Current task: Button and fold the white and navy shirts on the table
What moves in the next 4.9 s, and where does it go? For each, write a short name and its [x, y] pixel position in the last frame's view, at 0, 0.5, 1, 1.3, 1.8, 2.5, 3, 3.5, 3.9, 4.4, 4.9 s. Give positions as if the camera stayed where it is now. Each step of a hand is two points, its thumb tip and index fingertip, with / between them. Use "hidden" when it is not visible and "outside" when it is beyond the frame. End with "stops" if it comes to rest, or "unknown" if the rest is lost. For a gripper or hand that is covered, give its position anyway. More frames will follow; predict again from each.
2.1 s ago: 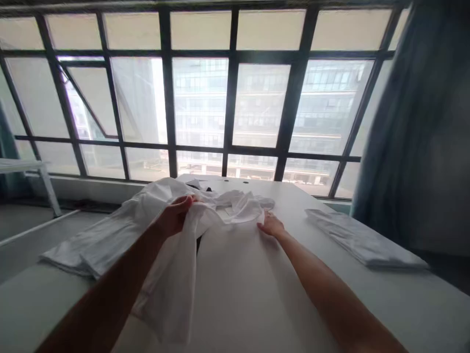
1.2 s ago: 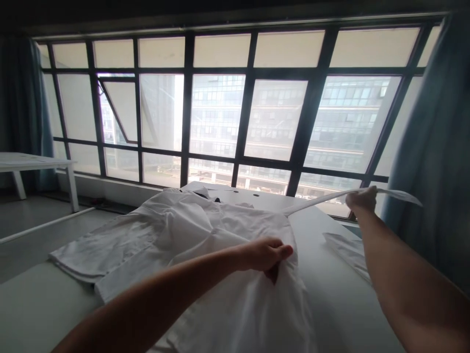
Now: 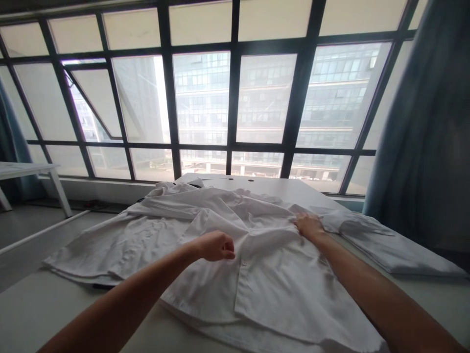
white button-up shirt: [250, 245] [253, 248] [258, 247] [257, 250] [263, 272] [256, 271] [256, 272] [258, 284] [257, 279] [259, 281] [259, 289]
left hand: [233, 258]/[231, 256] [236, 265]/[237, 250] [243, 312]/[243, 285] [245, 301]/[242, 300] outside [200, 292]/[217, 253] [199, 307]/[217, 248] [186, 352]/[224, 287] [253, 258]/[247, 255] [260, 258]/[250, 256] [263, 255]/[249, 261]
right hand: [294, 222]/[295, 221] [274, 268]/[270, 253] [280, 280]/[273, 266] [273, 280]/[274, 288] [302, 337]/[311, 340] [333, 310]/[305, 293] [319, 281]/[305, 261] unknown

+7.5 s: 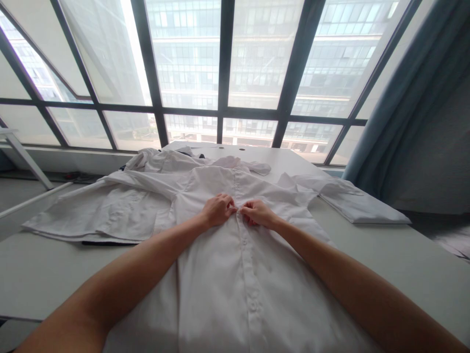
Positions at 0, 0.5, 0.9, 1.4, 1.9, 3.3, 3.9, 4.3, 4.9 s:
left hand: [234, 208]/[234, 204] [240, 219]/[237, 207] [234, 201]/[235, 204] [238, 198]/[233, 201] [242, 199]/[236, 203] [240, 195]/[238, 200] stops
right hand: [241, 211]/[244, 215] [240, 226]/[247, 226] [229, 211]/[244, 212] [235, 204]/[240, 204] [240, 199]/[242, 202] [241, 193]/[241, 197] [236, 198]/[242, 199] [237, 198]/[242, 199] [239, 194]/[243, 199]

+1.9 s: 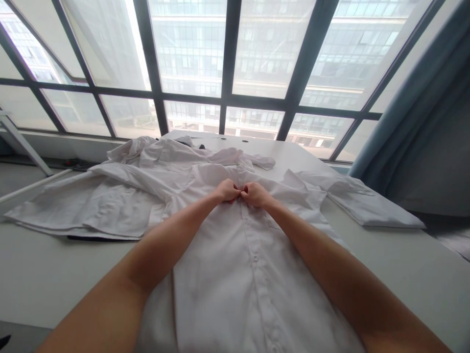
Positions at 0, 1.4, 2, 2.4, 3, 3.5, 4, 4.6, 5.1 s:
left hand: [243, 195]/[237, 199] [241, 191]/[238, 197] [243, 190]/[240, 197] [245, 189]/[236, 197] [242, 189]/[240, 195] [235, 189]/[235, 181] [233, 183]/[232, 170] [233, 182]/[232, 174] [219, 163]/[226, 169]
right hand: [240, 195]/[243, 198] [242, 189]/[243, 194] [237, 194]/[244, 195] [238, 195]/[243, 195] [240, 190]/[244, 195] [244, 191]/[243, 193] [254, 187]/[253, 182] [250, 193]/[249, 182] [258, 173]/[254, 171]

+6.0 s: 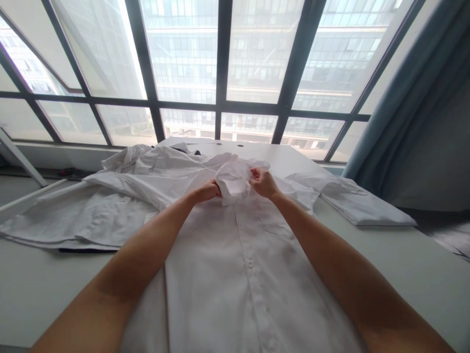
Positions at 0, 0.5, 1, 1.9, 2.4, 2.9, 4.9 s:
left hand: [223, 192]/[227, 190] [226, 166]/[221, 171] [220, 167]/[222, 166] [227, 171]/[228, 173] [252, 190]/[245, 194] [240, 196]/[242, 195] [188, 175]/[181, 174]
right hand: [249, 179]/[248, 173] [253, 178]/[249, 173] [254, 175]/[254, 180] [256, 190]/[256, 187] [262, 175]/[260, 165] [249, 174]/[252, 169] [279, 190]/[283, 188]

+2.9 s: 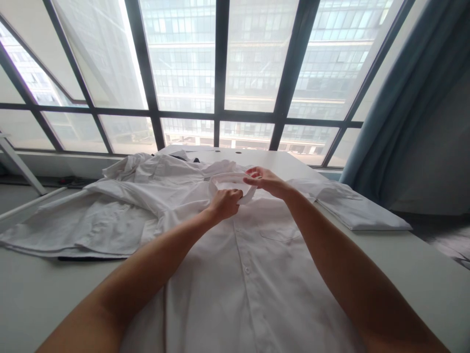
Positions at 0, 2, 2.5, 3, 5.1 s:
white button-up shirt: [241, 243] [239, 239] [238, 224] [233, 221] [234, 228]
left hand: [237, 203]/[239, 201] [187, 183]/[180, 181] [184, 159]/[177, 158] [198, 171]/[195, 163] [135, 162]/[124, 157]
right hand: [246, 181]/[248, 176] [276, 196]/[280, 194] [302, 159]/[303, 164] [269, 182]/[274, 175] [263, 200]/[264, 198]

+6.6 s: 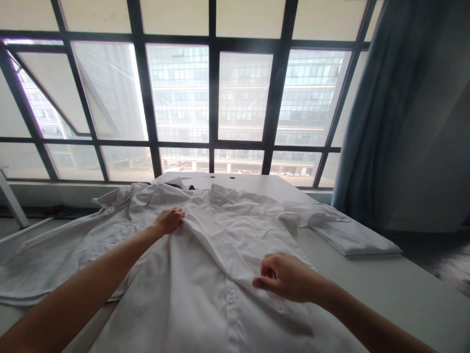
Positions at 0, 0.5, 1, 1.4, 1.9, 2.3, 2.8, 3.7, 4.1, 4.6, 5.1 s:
white button-up shirt: [228, 263] [228, 264] [227, 261] [227, 259] [229, 265] [231, 264] [231, 252] [231, 267] [231, 265] [232, 265] [230, 259]
left hand: [181, 219]/[182, 221] [174, 218]/[179, 219] [209, 213]/[215, 210] [208, 198]/[210, 197] [192, 209]/[186, 202] [194, 214]/[189, 210] [202, 204]/[200, 198] [206, 225]/[205, 216] [213, 216]/[211, 209] [236, 248]/[240, 235] [198, 208]/[195, 202]
right hand: [253, 284]/[268, 286] [277, 275]/[278, 272] [277, 291]/[280, 285] [281, 276]/[274, 267] [247, 292]/[237, 258] [261, 334]/[238, 281] [240, 304]/[227, 263] [239, 310]/[229, 270] [237, 303]/[230, 268] [247, 263]/[237, 244] [239, 285]/[230, 259]

